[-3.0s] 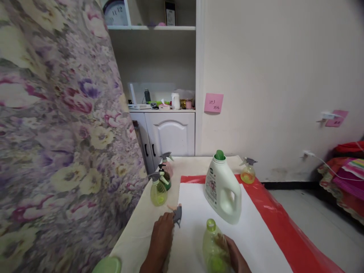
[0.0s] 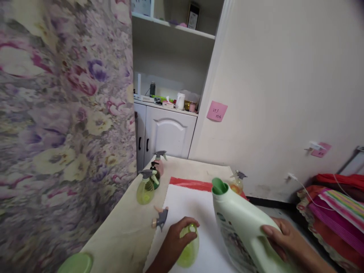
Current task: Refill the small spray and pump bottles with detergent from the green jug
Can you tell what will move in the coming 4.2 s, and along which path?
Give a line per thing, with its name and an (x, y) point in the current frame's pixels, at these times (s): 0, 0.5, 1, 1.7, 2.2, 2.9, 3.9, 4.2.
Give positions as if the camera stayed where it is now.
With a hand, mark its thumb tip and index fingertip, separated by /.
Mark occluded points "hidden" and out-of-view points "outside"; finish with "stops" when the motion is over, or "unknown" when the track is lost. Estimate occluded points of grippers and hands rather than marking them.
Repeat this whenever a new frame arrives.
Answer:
pale green detergent jug: (247, 231) (244, 246) (240, 244) (244, 242) stops
right hand: (259, 226)/(265, 241) (254, 254)/(262, 262) (252, 252)/(260, 256) (251, 250)/(263, 253) (250, 249)/(262, 251) stops

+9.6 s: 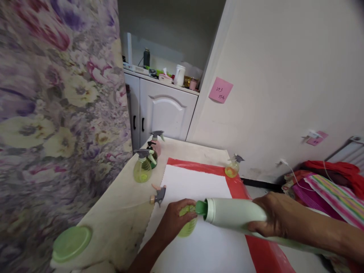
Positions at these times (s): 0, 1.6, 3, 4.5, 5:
pale green detergent jug: (247, 217) (205, 172) stops
grey trigger spray head: (159, 195) (159, 195) (158, 195) (185, 180) (187, 193)
left hand: (196, 213)/(198, 207) (190, 219)/(195, 207) (150, 205)/(155, 199) (195, 192)/(192, 183) (193, 206)/(191, 198)
right hand: (249, 226)/(259, 225) (225, 171)/(218, 185) (183, 239)/(192, 209) (180, 240)/(191, 206) (181, 240)/(190, 206)

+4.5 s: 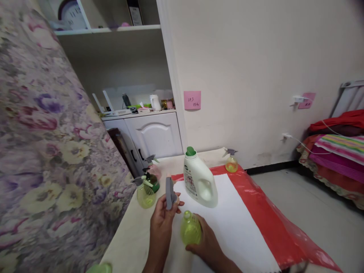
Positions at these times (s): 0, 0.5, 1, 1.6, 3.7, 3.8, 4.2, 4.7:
yellow-green spray bottle body: (191, 230) (192, 230) (191, 231) (186, 237) hidden (195, 247) (189, 237) (193, 238)
grey trigger spray head: (169, 193) (182, 204) (182, 204) (167, 205) (167, 214) (168, 213) (163, 208) (166, 211)
left hand: (177, 201)/(175, 194) (186, 214)/(185, 208) (187, 214)/(185, 206) (175, 215)/(176, 208) (176, 225)/(182, 219) (176, 225)/(182, 218) (171, 217)/(176, 210) (176, 219)/(181, 212)
right hand: (190, 251)/(194, 215) (191, 251)/(193, 215) (190, 253)/(194, 214) (185, 259)/(187, 219) unknown

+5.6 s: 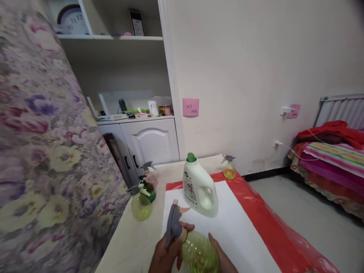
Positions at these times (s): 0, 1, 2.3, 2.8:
yellow-green spray bottle body: (200, 253) (196, 254) (197, 254) (194, 243)
grey trigger spray head: (174, 223) (172, 223) (182, 221) (185, 214)
left hand: (181, 235)/(186, 225) (180, 233)/(184, 227) (188, 236)/(190, 223) (195, 223)/(190, 221)
right hand: (208, 229)/(188, 235) (206, 234)/(187, 242) (206, 230)/(188, 241) (207, 244)/(208, 233)

